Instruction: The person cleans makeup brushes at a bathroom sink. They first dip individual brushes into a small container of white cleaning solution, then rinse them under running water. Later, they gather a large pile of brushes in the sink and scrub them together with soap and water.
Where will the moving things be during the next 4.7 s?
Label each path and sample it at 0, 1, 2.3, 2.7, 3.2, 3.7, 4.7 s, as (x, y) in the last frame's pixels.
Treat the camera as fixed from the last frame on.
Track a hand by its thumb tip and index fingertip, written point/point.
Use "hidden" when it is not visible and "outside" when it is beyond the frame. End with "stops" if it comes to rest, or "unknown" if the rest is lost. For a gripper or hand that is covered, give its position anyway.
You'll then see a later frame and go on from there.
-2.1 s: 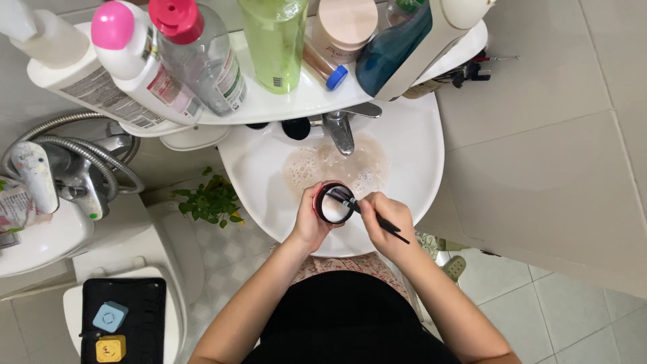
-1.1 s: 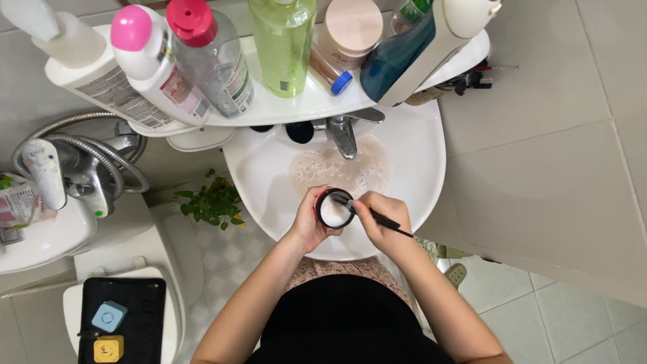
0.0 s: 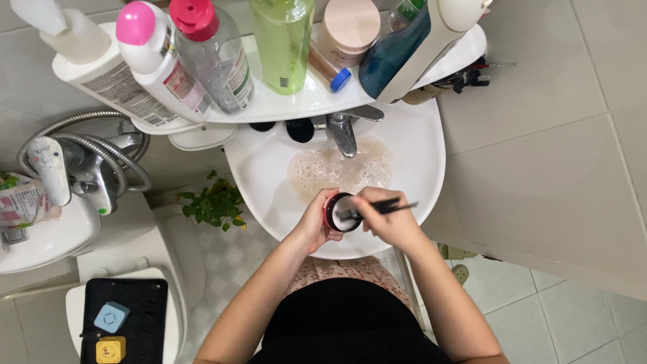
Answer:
small red jar of white brush soap: (342, 212) (330, 221) (302, 232) (292, 238) (298, 231) (292, 239) (288, 232)
black makeup brush with thick handle: (378, 209) (480, 98) hidden hidden hidden hidden hidden
thin black makeup brush: hidden hidden hidden hidden (357, 172) (302, 185) (349, 181)
left hand: (333, 188)/(339, 213) (317, 200)/(335, 224) (288, 215)/(313, 229) (276, 220)/(292, 238) (285, 213)/(298, 232) (279, 220)/(290, 238) (275, 214)/(289, 230)
right hand: (352, 201)/(359, 215) (462, 89)/(470, 94) (361, 182)/(374, 154) (327, 199)/(323, 181) (353, 174)/(356, 176) (308, 190)/(307, 184) (344, 181)/(349, 186)

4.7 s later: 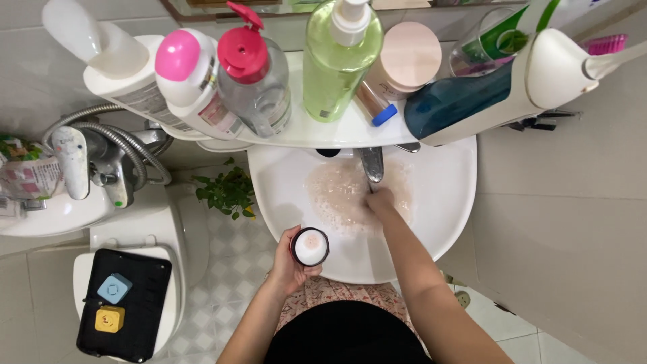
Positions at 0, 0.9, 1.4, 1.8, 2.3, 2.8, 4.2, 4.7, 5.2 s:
small red jar of white brush soap: (309, 247) (308, 223) (327, 214) (343, 225) (341, 230) (340, 228) (364, 186) (364, 185) (381, 187)
thin black makeup brush: (371, 191) (369, 184) (379, 210) (401, 230) (372, 269) (372, 270) (421, 208) (526, 144) (526, 129)
left hand: (298, 226)/(310, 245) (291, 207)/(309, 220) (316, 195)/(324, 216) (335, 201)/(344, 227) (332, 204)/(346, 228) (330, 201)/(345, 225) (357, 169)/(372, 181) (351, 173)/(360, 170) (374, 172)/(375, 168)
right hand: (366, 191)/(370, 197) (365, 185)/(367, 184) (380, 219)/(372, 218) (389, 230)/(392, 226) (352, 252)/(359, 255) (347, 254)/(356, 257) (419, 212)/(412, 205) (539, 142)/(525, 142) (508, 121)/(522, 109)

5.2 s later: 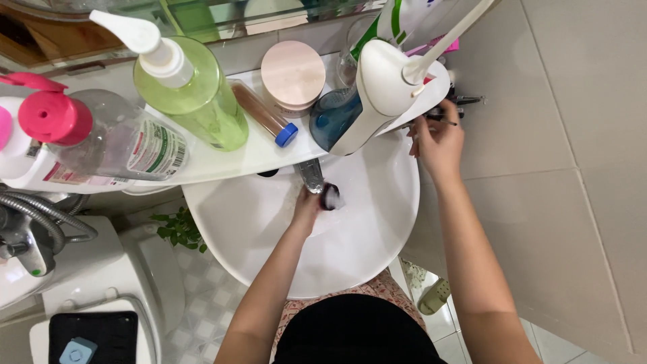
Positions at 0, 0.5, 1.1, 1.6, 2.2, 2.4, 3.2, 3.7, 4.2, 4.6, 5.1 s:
small red jar of white brush soap: (329, 197) (293, 217) (250, 241) (278, 215) (283, 251) (252, 250) (162, 237) (172, 215) (220, 222) (262, 237) (286, 254)
black jar lid: (214, 168) (214, 168) (214, 168) (214, 168) (214, 168) (214, 168) (189, 177) (177, 186) (217, 228) (248, 254) (272, 259)
left hand: (318, 184)/(321, 179) (266, 207)/(279, 194) (204, 235)/(239, 212) (252, 209)/(269, 204) (276, 271)/(277, 236) (254, 269)/(257, 247) (116, 246)/(136, 225) (142, 219)/(147, 206) (212, 229)/(202, 205) (254, 214)/(270, 231) (280, 269)/(270, 240)
right hand: (418, 116)/(430, 101) (320, 197)/(315, 199) (295, 173)/(304, 180) (342, 177)/(339, 160) (326, 207)/(319, 190) (295, 234)/(287, 217) (207, 193)/(191, 157) (184, 203)/(173, 166) (220, 249)/(213, 206) (249, 274)/(248, 232) (296, 239)/(282, 234)

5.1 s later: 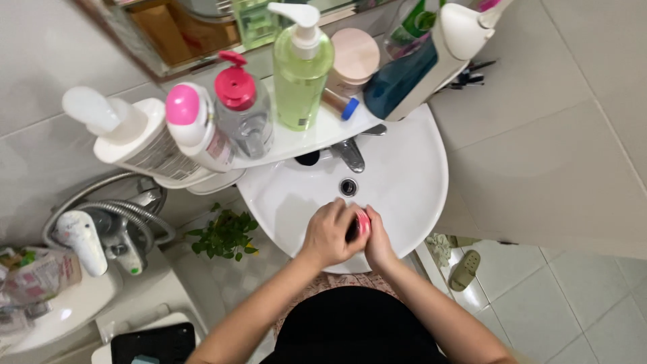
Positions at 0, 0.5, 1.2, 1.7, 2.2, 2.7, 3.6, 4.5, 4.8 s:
small red jar of white brush soap: (359, 225) (341, 223) (238, 204) (219, 178) (225, 178) stops
black jar lid: (352, 229) (345, 211) (241, 204) (214, 176) stops
tan ribbed cup: hidden hidden hidden hidden (422, 112) (429, 103) (447, 122) (397, 234) (373, 233)
bunch of black makeup brushes: (468, 76) (468, 76) (468, 76) (468, 76) (461, 86) (465, 79) (448, 116) (386, 206) (374, 201)
left hand: (367, 231)/(355, 207) (337, 216)/(330, 210) (263, 209)/(230, 189) (240, 180)/(194, 168) (337, 249)/(316, 229) (412, 188)/(407, 157) (439, 146)/(419, 111) (393, 251)/(373, 211) (373, 232)/(361, 217)
right hand: (373, 206)/(352, 209) (337, 215)/(338, 206) (348, 207)/(340, 218) (418, 174)/(417, 166) (424, 84)/(458, 78) (440, 73)/(459, 64) (437, 131)/(465, 100) (386, 203)/(384, 193) (381, 198)/(367, 195)

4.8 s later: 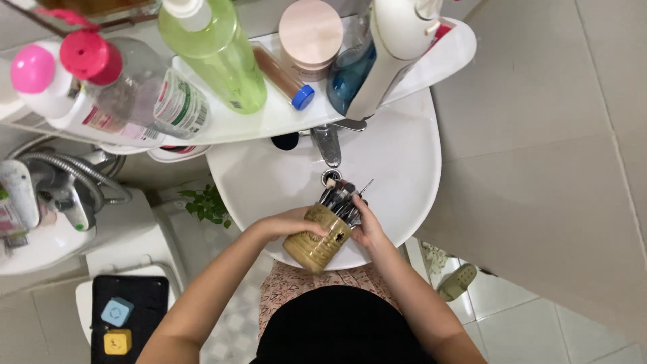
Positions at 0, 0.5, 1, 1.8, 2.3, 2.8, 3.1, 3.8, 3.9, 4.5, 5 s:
tan ribbed cup: (316, 239) (300, 225) (297, 228) (382, 204) (387, 205) (396, 204) (401, 188) (423, 95) (421, 95) (420, 99) hidden
bunch of black makeup brushes: (343, 200) (347, 180) (342, 177) (342, 177) (342, 177) (342, 177) (342, 177) (342, 177) (339, 189) (339, 178) (323, 194)
left hand: (326, 235)/(326, 215) (315, 207)/(307, 214) (295, 231)/(311, 198) (378, 232)/(380, 174) (390, 241)/(383, 173) (392, 238)/(392, 174) (378, 227)/(364, 175) (325, 231)/(316, 205) (328, 227)/(317, 195) (346, 202)/(336, 159) (333, 214)/(331, 186)
right hand: (353, 197)/(344, 191) (369, 181)/(363, 178) (351, 216)/(344, 205) (399, 190)/(394, 180) (395, 189)/(398, 184) (409, 189)/(417, 183) (425, 176)/(432, 173) (440, 91)/(449, 94) (439, 90)/(447, 93) (444, 85)/(437, 99) (340, 182)/(346, 173)

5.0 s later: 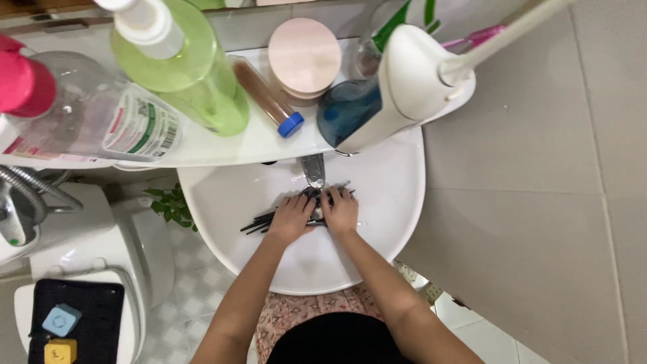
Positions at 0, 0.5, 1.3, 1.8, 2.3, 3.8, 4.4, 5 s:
bunch of black makeup brushes: (301, 210) (301, 216) (303, 219) (308, 220) (315, 203) (299, 202) (289, 191) (288, 196)
left hand: (311, 230)/(311, 200) (314, 235)/(308, 202) (311, 217)/(308, 200) (310, 249)/(302, 199) (307, 210)/(320, 195) (305, 231)/(300, 203) (290, 215)/(291, 204) (307, 215)/(312, 207)
right hand: (321, 197)/(329, 188) (335, 203)/(334, 195) (335, 209)/(343, 199) (330, 204)/(328, 193) (331, 233)/(330, 206) (326, 223)/(331, 204) (333, 220)/(331, 209) (338, 221)/(337, 203)

